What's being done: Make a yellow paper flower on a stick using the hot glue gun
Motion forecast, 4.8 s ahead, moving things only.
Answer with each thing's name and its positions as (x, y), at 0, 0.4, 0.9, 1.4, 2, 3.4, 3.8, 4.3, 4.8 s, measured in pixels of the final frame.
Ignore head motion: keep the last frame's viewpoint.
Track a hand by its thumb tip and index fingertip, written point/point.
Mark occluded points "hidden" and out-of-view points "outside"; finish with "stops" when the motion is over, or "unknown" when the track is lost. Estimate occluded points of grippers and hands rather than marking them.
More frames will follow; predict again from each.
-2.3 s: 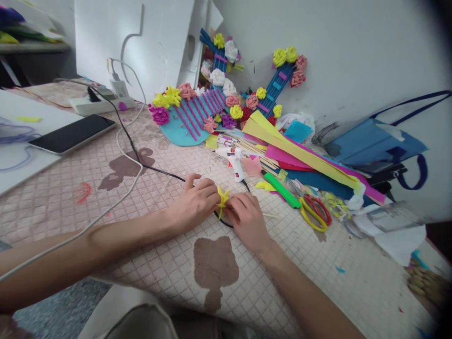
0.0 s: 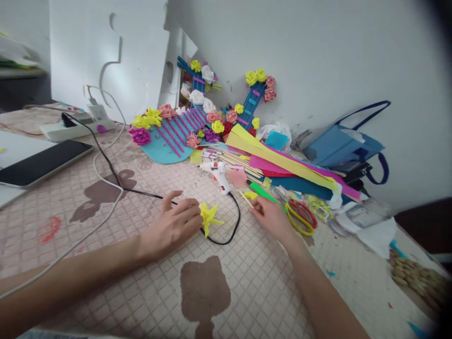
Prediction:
yellow paper flower: (208, 218) (198, 220) (193, 199) (195, 199) (202, 197) stops
white hot glue gun: (218, 171) (218, 171) (235, 174) (235, 214) (237, 214) (234, 213) (236, 214) (238, 214) (240, 211)
left hand: (200, 220)/(203, 223) (181, 228)/(189, 232) (182, 203)/(185, 208) (186, 202)/(191, 207) (195, 200)/(198, 204) (196, 200)/(199, 203) (198, 199)/(198, 203) (199, 199)/(198, 201) (198, 201)/(200, 190)
right hand: (253, 209)/(253, 208) (230, 191)/(233, 184) (229, 188)/(234, 199) (230, 229)/(229, 229) (234, 226)/(234, 229) (231, 226)/(231, 227) (232, 226)/(234, 229) (234, 226)/(237, 230) (236, 223)/(235, 226)

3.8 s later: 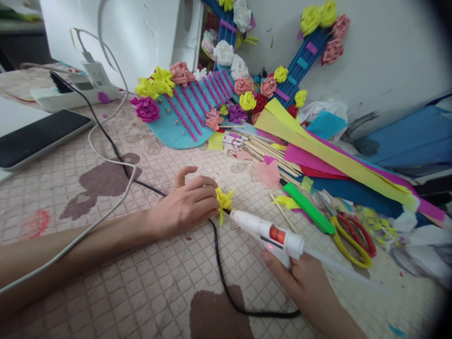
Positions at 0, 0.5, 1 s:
left hand: (219, 206)/(219, 210) (219, 205)/(218, 208) (217, 206)/(222, 192)

